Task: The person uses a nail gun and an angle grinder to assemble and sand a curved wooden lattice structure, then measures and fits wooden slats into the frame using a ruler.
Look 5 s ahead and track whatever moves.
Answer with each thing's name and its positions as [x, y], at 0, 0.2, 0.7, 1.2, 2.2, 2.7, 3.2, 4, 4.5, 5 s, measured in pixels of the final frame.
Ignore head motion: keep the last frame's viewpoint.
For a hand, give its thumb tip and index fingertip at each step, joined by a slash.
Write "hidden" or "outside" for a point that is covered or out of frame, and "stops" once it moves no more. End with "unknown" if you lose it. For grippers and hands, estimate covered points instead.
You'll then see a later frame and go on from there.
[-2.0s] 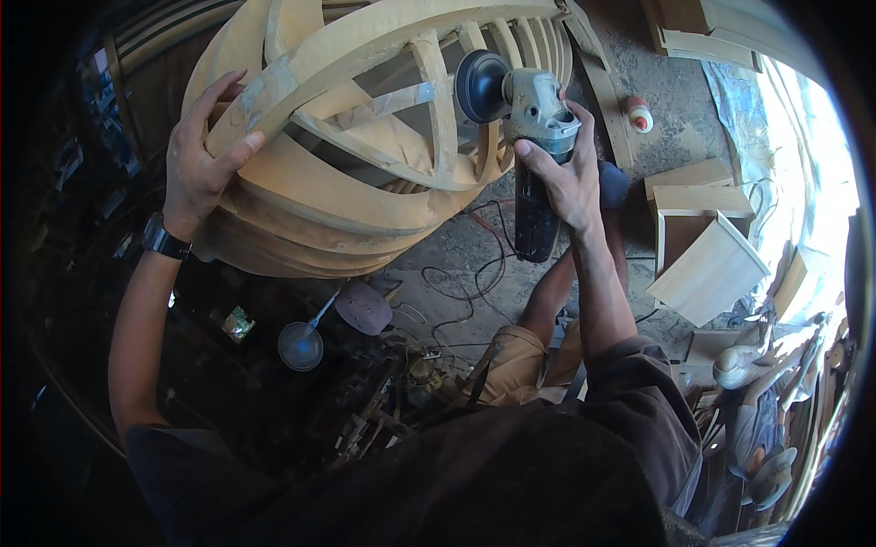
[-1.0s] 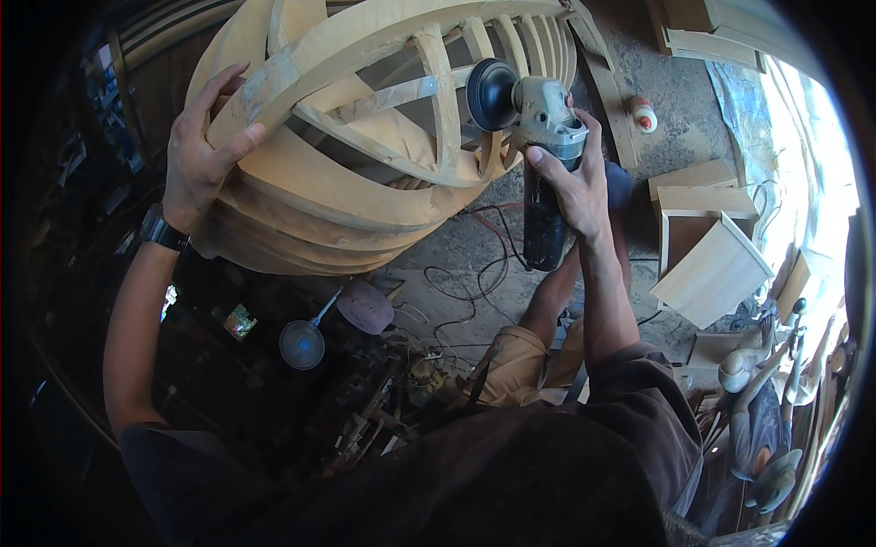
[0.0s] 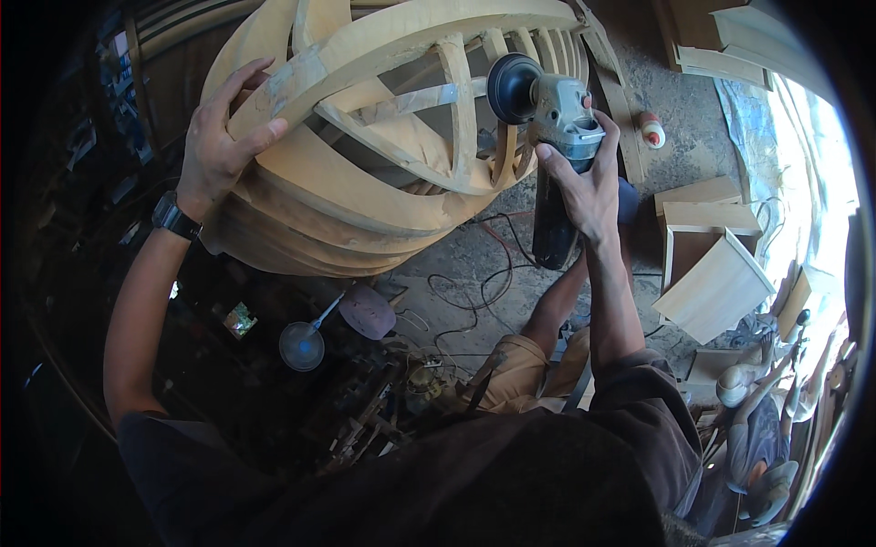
angle grinder: [561, 157] [558, 154] [556, 161] [555, 175] [644, 162] [684, 188] [688, 223] [665, 214] [602, 134] [586, 113]
left hand: [276, 126]/[270, 60] [274, 125]/[267, 60] [274, 126]/[268, 61] [273, 127]/[266, 62] [508, 100]/[539, 70] [479, 90]/[494, 63] [479, 83]/[495, 51] [191, 84]/[181, 80] [181, 90]/[201, 70] [180, 94]/[205, 70]
right hand: [536, 150]/[585, 114] [533, 151]/[583, 113] [539, 151]/[588, 117] [540, 167]/[583, 134] [670, 148]/[668, 130] [720, 190]/[714, 171] [729, 241]/[729, 212] [699, 213]/[685, 185] [615, 101]/[595, 94] [580, 81]/[567, 68]

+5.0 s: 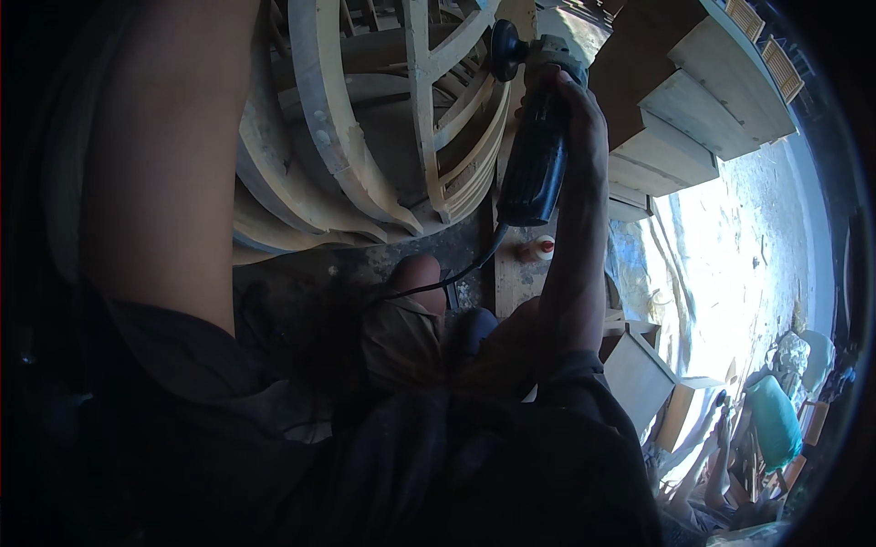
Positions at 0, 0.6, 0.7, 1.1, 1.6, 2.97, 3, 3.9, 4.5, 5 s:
angle grinder: [542, 129] [543, 141] [543, 137] [538, 140] [538, 144] stops

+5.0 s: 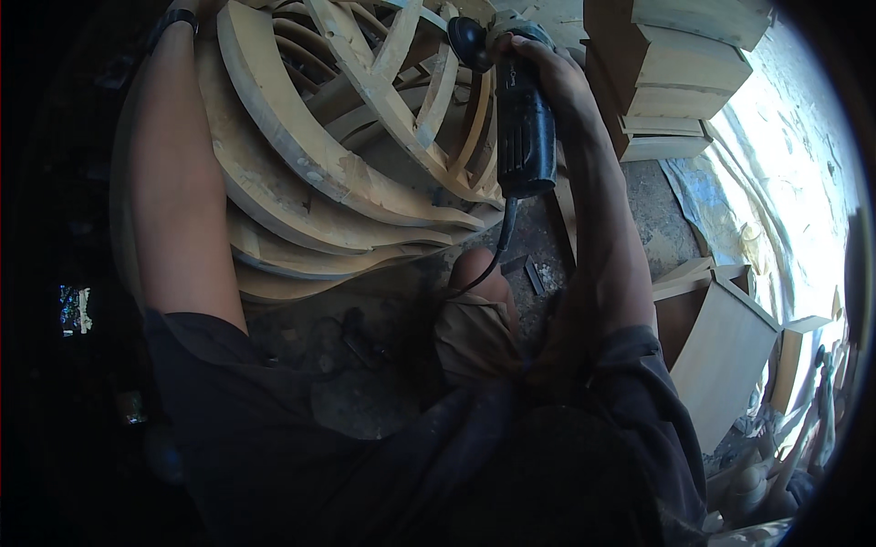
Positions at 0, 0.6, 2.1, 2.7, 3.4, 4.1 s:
angle grinder: [521, 103] [516, 95] [508, 88] [527, 106] [516, 95] [544, 88]
right hand: [517, 37]/[502, 48] [500, 29]/[507, 37] [494, 21]/[483, 33] [522, 38]/[507, 48] [508, 29]/[493, 41] [548, 31]/[529, 37]

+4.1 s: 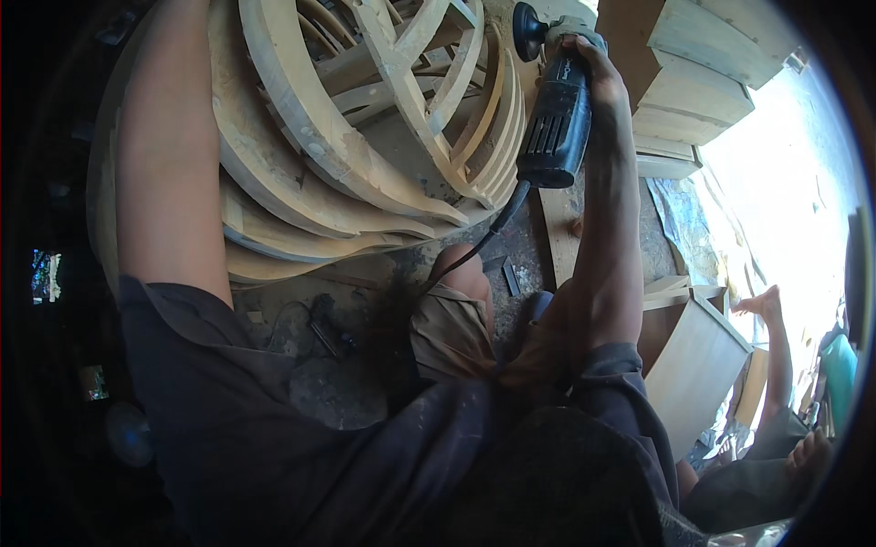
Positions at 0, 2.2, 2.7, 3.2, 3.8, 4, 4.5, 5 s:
angle grinder: [561, 96] [624, 144] [611, 119] [478, 123] [181, 389] [221, 405] [271, 430] [311, 411]
right hand: [576, 42]/[556, 44] [695, 97]/[650, 74] [675, 77]/[636, 59] [648, 72]/[566, 43] [434, 103]/[450, 75] [329, 187]/[347, 132] [332, 174]/[348, 108] [354, 137]/[355, 93]

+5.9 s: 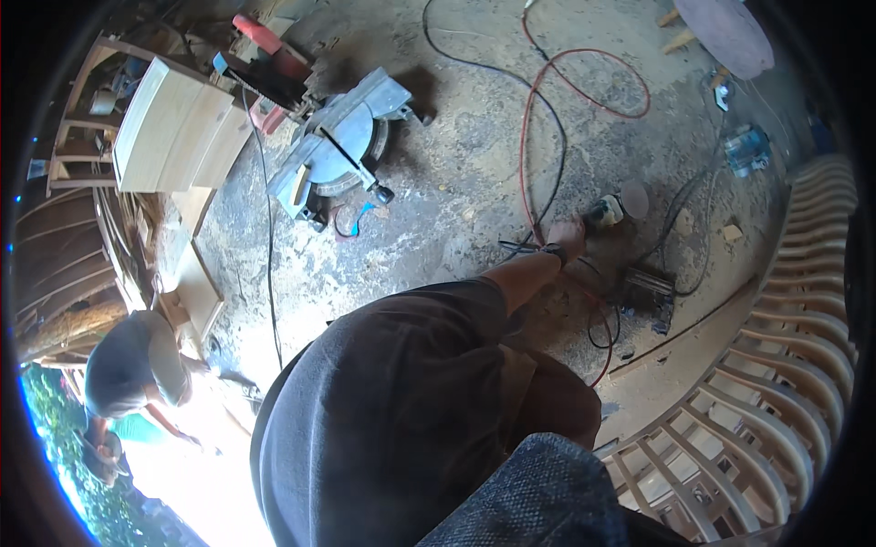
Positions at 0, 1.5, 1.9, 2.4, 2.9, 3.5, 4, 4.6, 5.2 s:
short wooden slat with angled ends: hidden [663, 340] outside outside outside outside hidden hidden outside
left hand: [577, 241]/[571, 215] [665, 350]/[668, 337] outside outside outside outside outside outside outside
right hand: [651, 425]/[668, 438] outside outside outside outside outside outside outside outside

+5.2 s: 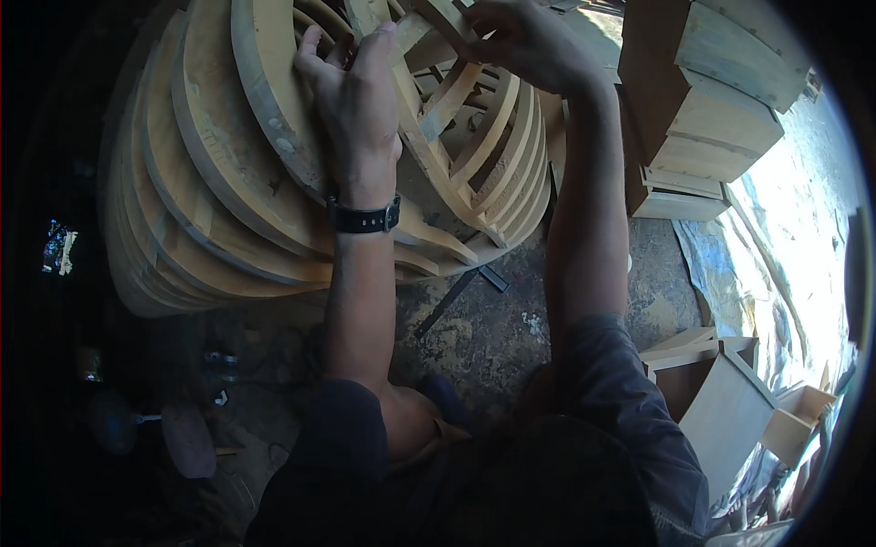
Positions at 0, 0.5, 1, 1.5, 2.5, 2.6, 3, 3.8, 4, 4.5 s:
short wooden slat with angled ends: [446, 25] [426, 23] [421, 27] [414, 34] [419, 38] [420, 37] [405, 38] [405, 40] [409, 39] [383, 43]
left hand: [380, 23]/[341, 24] outside/[375, 5] [416, 9]/[374, 25] [403, 10]/[371, 37] [377, 9]/[364, 13] [389, 3]/[386, 20] [379, 13]/[365, 9] [415, 24]/[384, 27] [401, 22]/[369, 22] [384, 15]/[346, 3]
right hand: [474, 44]/[472, 32] [452, 58]/[445, 41] [451, 67]/[447, 50] [494, 51]/[486, 41] [467, 61]/[455, 61] [467, 60]/[460, 68] [453, 54]/[437, 55] [445, 61]/[431, 63] [463, 59]/[444, 58] [648, 52]/[635, 40]

